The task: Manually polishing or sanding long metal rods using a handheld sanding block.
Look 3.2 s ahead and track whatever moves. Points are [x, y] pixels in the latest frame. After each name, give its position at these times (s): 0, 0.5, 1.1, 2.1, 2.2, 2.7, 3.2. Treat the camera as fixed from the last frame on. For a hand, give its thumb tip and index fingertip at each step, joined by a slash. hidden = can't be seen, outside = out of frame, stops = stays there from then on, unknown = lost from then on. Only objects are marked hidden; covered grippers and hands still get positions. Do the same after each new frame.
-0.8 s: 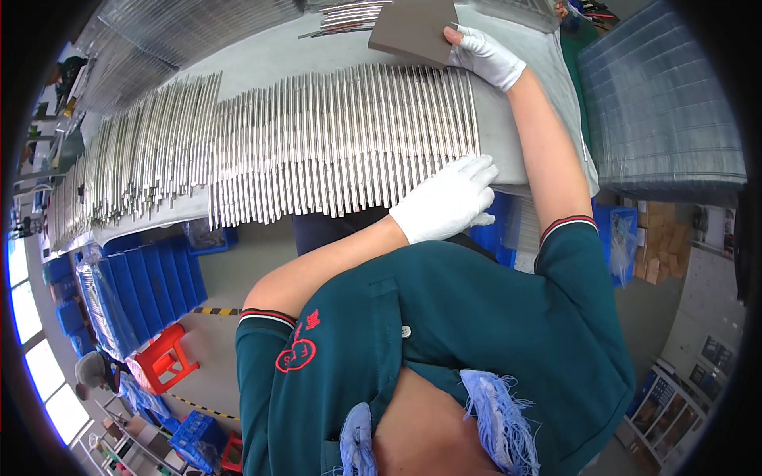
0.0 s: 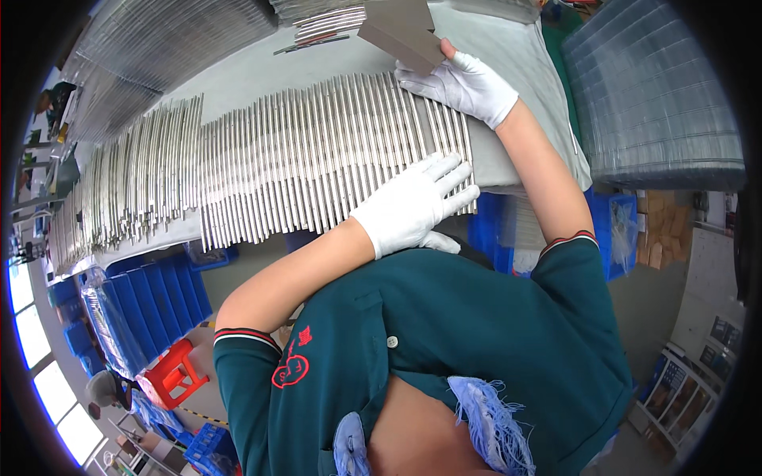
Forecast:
brown sanding block: [401, 38] [417, 37] [439, 38] [376, 44] [390, 43] [336, 49] [403, 21]
small bunch of metal rods: [450, 140] [454, 138] [463, 136] [487, 145] stops
small bunch of metal rods: [404, 131] [404, 131] [404, 131] [422, 137] [432, 138] [406, 145] [460, 144]
left hand: [455, 251]/[474, 183] [462, 251]/[484, 194] [487, 245]/[504, 193] [439, 245]/[463, 194] [449, 248]/[474, 203] [406, 251]/[427, 204] [412, 242]/[429, 182]
right hand: [446, 40]/[405, 50] [462, 39]/[416, 51] [482, 41]/[437, 51] [419, 37]/[377, 58] [430, 37]/[391, 56] [381, 39]/[346, 62] [440, 22]/[404, 34]

